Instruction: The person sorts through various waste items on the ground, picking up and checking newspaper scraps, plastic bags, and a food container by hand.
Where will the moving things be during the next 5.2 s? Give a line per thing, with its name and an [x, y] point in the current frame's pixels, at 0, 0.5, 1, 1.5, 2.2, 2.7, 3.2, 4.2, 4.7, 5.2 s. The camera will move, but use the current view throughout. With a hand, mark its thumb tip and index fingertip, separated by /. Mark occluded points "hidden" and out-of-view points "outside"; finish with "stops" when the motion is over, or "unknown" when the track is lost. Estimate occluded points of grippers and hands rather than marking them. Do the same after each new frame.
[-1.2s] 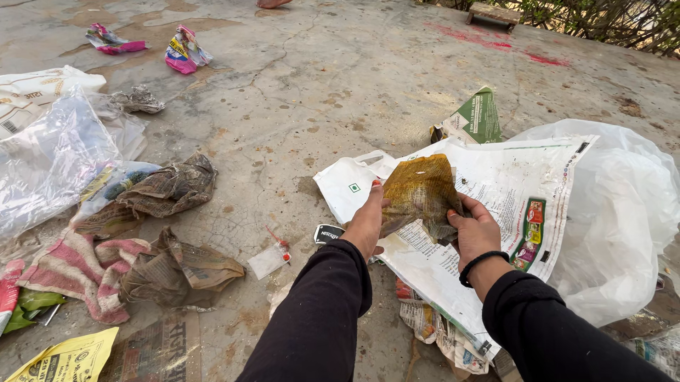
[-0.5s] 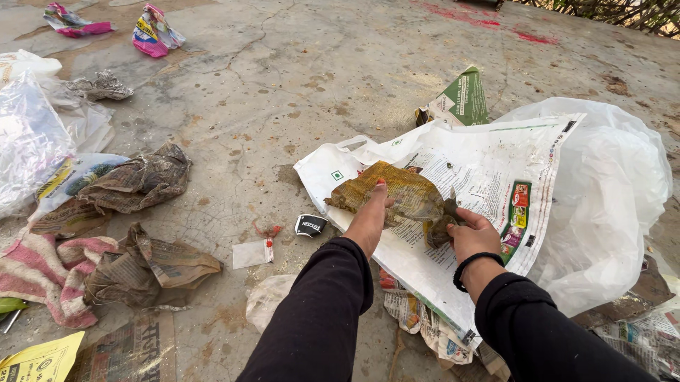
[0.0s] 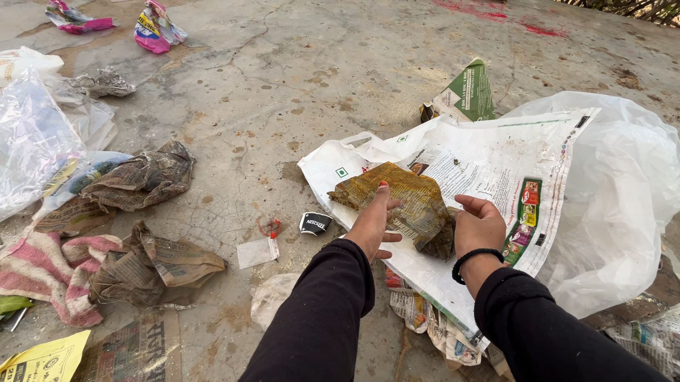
crumpled brown newspaper scrap: [153, 271] [153, 271] [153, 271] [153, 271] [170, 260] [180, 255] [202, 235] [282, 211] [320, 219] [348, 214]
left hand: [382, 186]/[398, 201] [329, 178]/[354, 195] [255, 186]/[287, 199] [192, 202]/[215, 212] [135, 223]/[143, 249] [150, 233]/[151, 257] [167, 219]/[174, 232] [263, 192]/[262, 206] [297, 192]/[297, 202] [327, 187]/[324, 199]
right hand: [459, 213]/[459, 199] [397, 187]/[393, 180] [332, 192]/[327, 186] [237, 224]/[232, 222] [200, 247]/[213, 242] [209, 264]/[210, 244] [236, 251]/[229, 226] [313, 221]/[302, 203] [342, 214]/[331, 198] [373, 203]/[364, 183]

